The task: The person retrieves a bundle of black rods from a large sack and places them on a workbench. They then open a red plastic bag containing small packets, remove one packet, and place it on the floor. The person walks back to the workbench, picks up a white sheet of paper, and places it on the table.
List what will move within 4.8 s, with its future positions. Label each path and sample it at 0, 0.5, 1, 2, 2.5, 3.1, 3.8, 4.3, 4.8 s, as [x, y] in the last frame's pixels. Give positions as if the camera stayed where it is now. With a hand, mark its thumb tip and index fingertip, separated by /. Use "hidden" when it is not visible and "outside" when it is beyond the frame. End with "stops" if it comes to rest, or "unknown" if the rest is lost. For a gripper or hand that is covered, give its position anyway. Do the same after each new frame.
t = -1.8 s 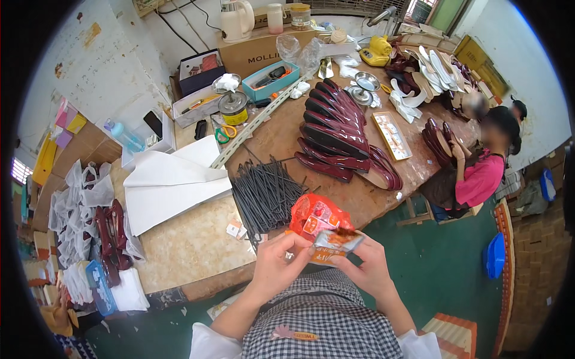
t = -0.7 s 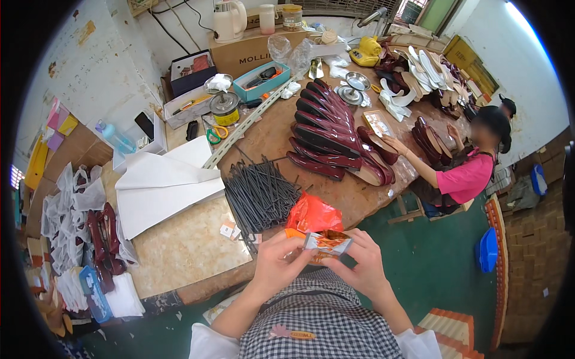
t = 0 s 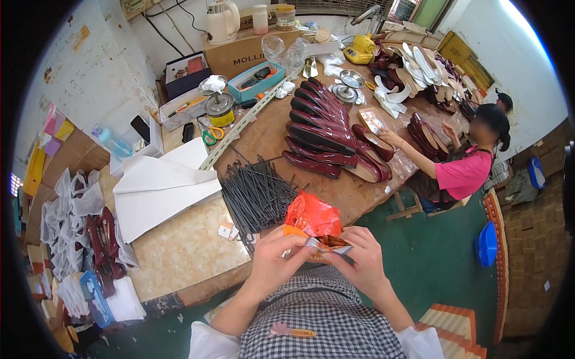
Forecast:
orange and silver snack packet: [327, 247] [322, 250] [321, 266] [332, 348] [335, 346] [324, 276] [331, 344] [332, 349] [325, 328]
left hand: [310, 250]/[309, 243] [304, 253]/[307, 241] [308, 270]/[315, 252] [311, 331]/[334, 330] [316, 334]/[336, 331] [321, 290]/[324, 264] [311, 327]/[336, 324] [313, 336]/[335, 334] [320, 341]/[338, 348]
right hand: [325, 256]/[337, 248] [325, 258]/[331, 246] [325, 273]/[325, 258] [345, 328]/[334, 325] [348, 327]/[336, 325] [322, 291]/[336, 279] [343, 319]/[332, 317] [345, 325]/[334, 327] [343, 338]/[335, 338]

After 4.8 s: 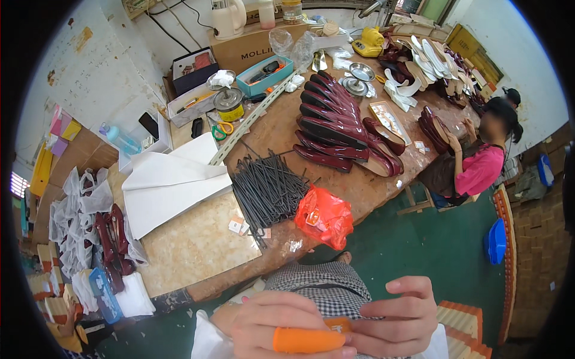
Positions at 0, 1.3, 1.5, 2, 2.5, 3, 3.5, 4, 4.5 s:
orange and silver snack packet: [338, 327] [337, 297] [323, 279] [336, 263] [335, 259] [340, 257] [334, 261] [321, 350] outside
left hand: [332, 340]/[350, 348] [333, 300]/[342, 279] [334, 284]/[337, 264] [327, 268]/[335, 250] [332, 260]/[339, 242] [335, 262]/[341, 247] [322, 258]/[329, 245] outside outside
right hand: [355, 337]/[347, 337] [343, 295]/[342, 283] [340, 278]/[339, 264] [339, 270]/[346, 258] [343, 262]/[346, 251] [340, 262]/[350, 249] [346, 263]/[343, 251] [346, 349]/outside outside

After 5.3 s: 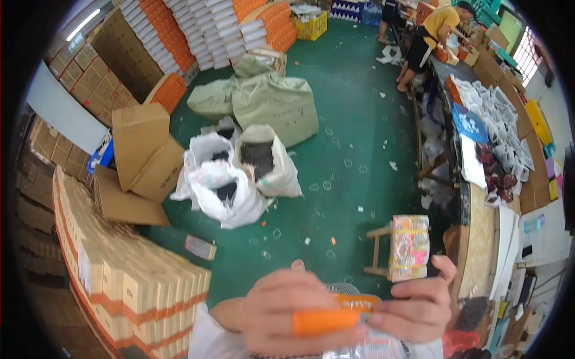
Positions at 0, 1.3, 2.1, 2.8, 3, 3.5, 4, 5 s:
orange and silver snack packet: [364, 328] [374, 58] [329, 24] [315, 29] [313, 29] [306, 34] [306, 34] [309, 46]
left hand: [344, 322]/[361, 318] [295, 81]/[294, 85] [291, 82]/[289, 86] [293, 38]/[293, 41] [301, 34]/[302, 37] [312, 32]/[315, 34] [313, 37]/[315, 38] [304, 33]/[303, 35]
right hand: [379, 313]/[370, 313] [377, 49]/[376, 52] [331, 16]/[330, 19] [316, 22]/[315, 23] [314, 23]/[312, 23] [313, 32]/[313, 34] [327, 33]/[328, 35] [311, 51]/[312, 50]

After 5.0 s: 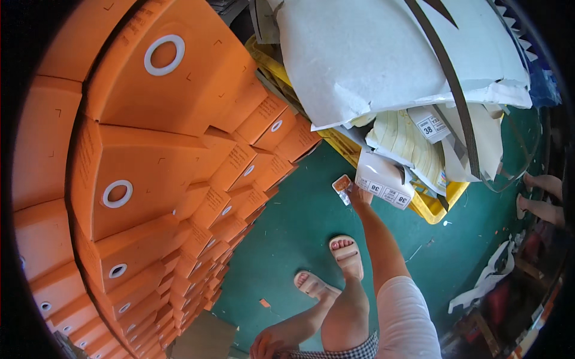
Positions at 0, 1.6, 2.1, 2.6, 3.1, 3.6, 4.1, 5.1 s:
orange and silver snack packet: [343, 188] [456, 235] hidden hidden hidden hidden hidden hidden
left hand: [284, 351]/[280, 342] outside outside outside outside unknown
right hand: [345, 190]/[354, 181] [433, 247]/[444, 241] [339, 346]/[343, 335] outside outside outside outside outside

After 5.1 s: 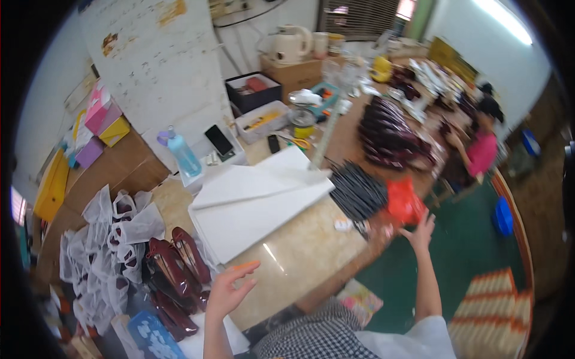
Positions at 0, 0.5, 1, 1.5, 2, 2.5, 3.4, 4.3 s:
red plastic bag: [405, 202] [413, 163] [287, 71] [274, 74] [263, 76] [252, 79] stops
glossy burgundy flat shoe: hidden hidden hidden hidden hidden hidden [394, 159] [374, 174]
glossy burgundy flat shoe: hidden hidden hidden hidden hidden hidden [403, 153] [369, 162]
glossy burgundy flat shoe: hidden hidden hidden hidden hidden hidden [404, 140] [385, 154]
left hand: [256, 283]/[256, 264] [270, 238]/[269, 230] [258, 228]/[252, 217] [262, 227]/[256, 219] [253, 222]/[247, 211] [286, 267]/[284, 258] [318, 314]/[317, 317] [345, 277]/[337, 278]
right hand: [401, 232]/[428, 209] [419, 170]/[422, 170] [291, 53]/[288, 55] [265, 93]/[261, 94] [260, 173]/[258, 157] [282, 212]/[273, 205] [401, 169]/[401, 159] [388, 188]/[392, 166]

